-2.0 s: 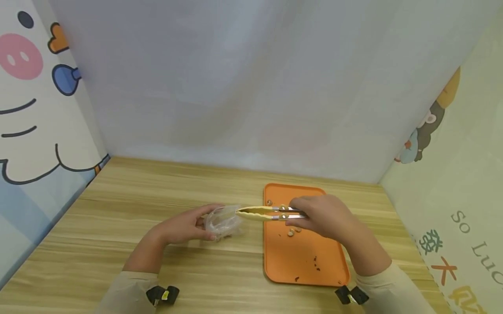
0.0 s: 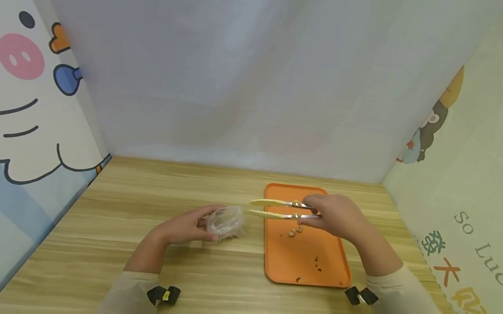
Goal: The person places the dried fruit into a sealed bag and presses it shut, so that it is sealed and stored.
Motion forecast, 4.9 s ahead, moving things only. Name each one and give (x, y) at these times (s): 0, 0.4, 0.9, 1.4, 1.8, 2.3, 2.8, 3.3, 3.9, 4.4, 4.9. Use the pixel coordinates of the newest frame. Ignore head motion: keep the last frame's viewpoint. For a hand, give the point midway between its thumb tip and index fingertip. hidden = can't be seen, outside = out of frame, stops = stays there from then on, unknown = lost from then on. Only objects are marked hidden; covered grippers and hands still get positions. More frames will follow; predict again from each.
yellow-tipped metal tongs: (288, 210) (306, 216) (326, 223) (334, 229) (334, 231) (333, 230) (333, 231) (331, 227) (321, 222) (307, 216) (285, 211)
small dried fruit piece: (299, 229) (299, 229) (299, 229) (299, 229) (301, 226) (300, 227) (300, 226) (296, 220) (284, 215) (270, 210) (247, 207)
right hand: (299, 215) (314, 222) (333, 229) (341, 236) (341, 236) (339, 236) (339, 236) (338, 233) (326, 227) (313, 219) (295, 214)

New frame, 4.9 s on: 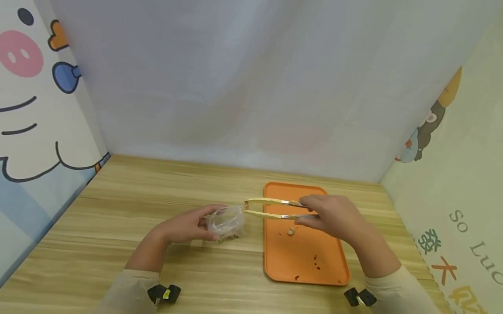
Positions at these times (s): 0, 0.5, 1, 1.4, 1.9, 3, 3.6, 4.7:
yellow-tipped metal tongs: (284, 209) (267, 209) (265, 210) (270, 209) (290, 209) (325, 226) (326, 235) (324, 236)
small dried fruit piece: (246, 206) (229, 209) hidden hidden hidden hidden hidden hidden
right hand: (294, 213) (277, 212) (275, 211) (281, 211) (300, 214) (330, 231) (333, 241) (330, 241)

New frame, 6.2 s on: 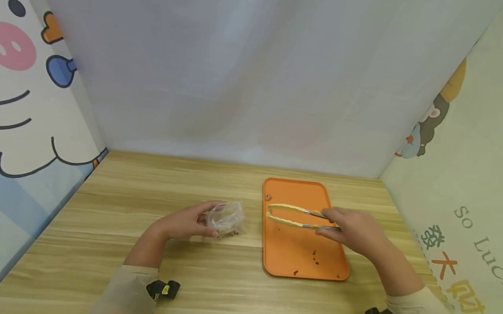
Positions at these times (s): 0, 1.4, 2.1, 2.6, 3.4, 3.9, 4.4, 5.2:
yellow-tipped metal tongs: (307, 218) (267, 210) (284, 205) (306, 203) (308, 199) (303, 199) stops
right hand: (312, 222) (277, 213) (292, 211) (310, 208) (309, 200) (304, 200) (305, 202) (305, 205)

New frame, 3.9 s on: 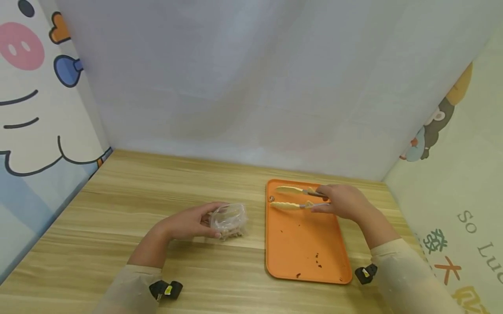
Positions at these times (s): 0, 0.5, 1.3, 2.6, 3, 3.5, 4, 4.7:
small dried fruit piece: (272, 199) (272, 199) (272, 200) (275, 205) (275, 203) (275, 203) (274, 198) (255, 199)
right hand: (306, 200) (307, 202) (307, 205) (313, 209) (314, 209) (315, 209) (316, 207) (307, 207)

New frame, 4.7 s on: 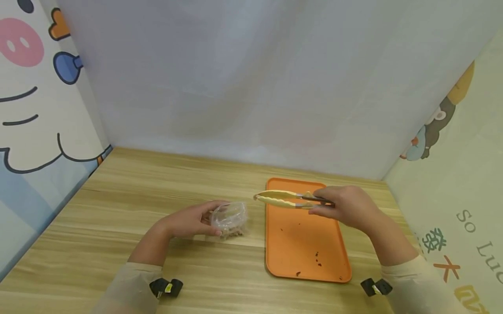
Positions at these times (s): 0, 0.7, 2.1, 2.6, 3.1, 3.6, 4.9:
yellow-tipped metal tongs: (296, 200) (272, 204) (302, 204) (327, 210) (351, 218) (373, 229) (370, 246)
small dried fruit piece: (255, 197) (231, 206) hidden hidden hidden hidden hidden
right hand: (307, 205) (284, 208) (307, 213) (325, 220) (349, 228) (368, 238) (359, 249)

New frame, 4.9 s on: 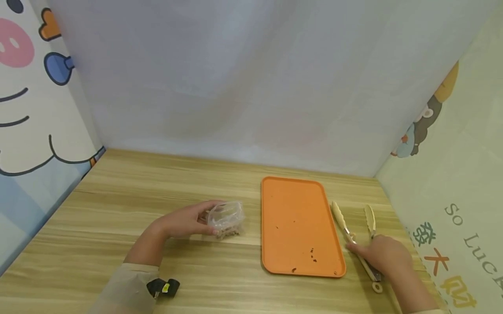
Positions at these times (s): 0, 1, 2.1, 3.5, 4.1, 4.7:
clear plastic zip bag: (225, 219) (226, 220) (229, 219) (259, 223) (263, 209) (269, 205)
left hand: (221, 212) (222, 213) (224, 211) (247, 200) (240, 196) (242, 197)
right hand: (352, 244) (359, 227) (315, 179) (278, 201) (285, 192) (292, 187)

